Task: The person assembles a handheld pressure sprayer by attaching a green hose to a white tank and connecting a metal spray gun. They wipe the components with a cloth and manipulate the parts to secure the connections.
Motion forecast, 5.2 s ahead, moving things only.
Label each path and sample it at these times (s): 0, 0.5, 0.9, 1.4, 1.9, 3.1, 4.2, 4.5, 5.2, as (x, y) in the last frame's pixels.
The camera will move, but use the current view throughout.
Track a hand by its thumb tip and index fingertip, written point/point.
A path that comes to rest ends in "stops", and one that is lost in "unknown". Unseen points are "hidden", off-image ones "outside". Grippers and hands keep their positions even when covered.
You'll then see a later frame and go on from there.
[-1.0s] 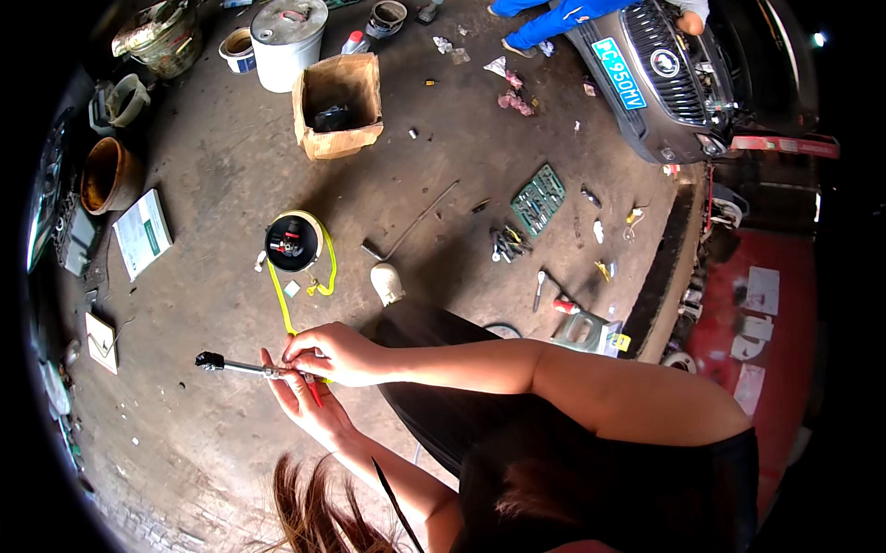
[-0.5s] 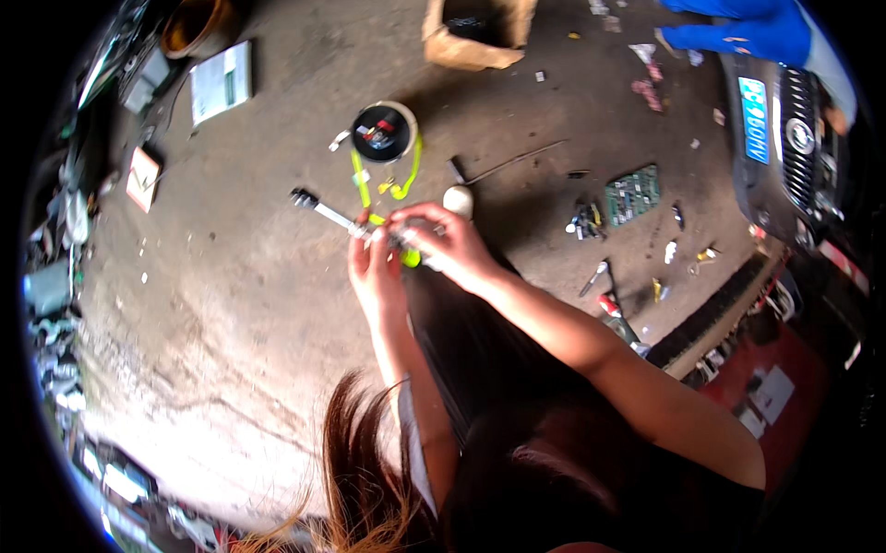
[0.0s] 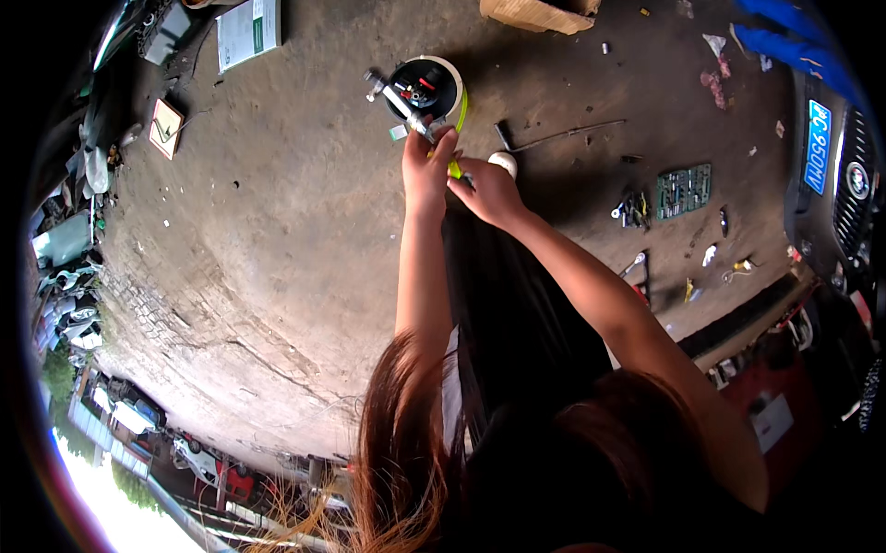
metal spray gun: (408, 115) (445, 92) (428, 90) (431, 92) (448, 93) hidden hidden hidden hidden
yellow-green hose: (462, 113) (465, 123) (463, 127) (468, 130) (436, 159) (436, 159) hidden hidden hidden
small gray cloth: hidden hidden hidden hidden (479, 205) (632, 260) (744, 305) (731, 333) (517, 465)
left hand: (453, 133)/(441, 122) (449, 124)/(435, 111) (426, 130)/(409, 113) (419, 134)/(397, 116) (469, 193)/(456, 180) (650, 255)/(633, 251) (740, 298)/(732, 300) (728, 331)/(719, 334) (519, 462)/(511, 461)
right hand: (450, 180)/(455, 168) (412, 152)/(413, 149) (403, 146)/(413, 148) (413, 147)/(432, 135) (496, 176)/(494, 178) (706, 327)/(727, 306) (744, 314)/(753, 309) (727, 343)/(731, 342) (514, 469)/(516, 472)

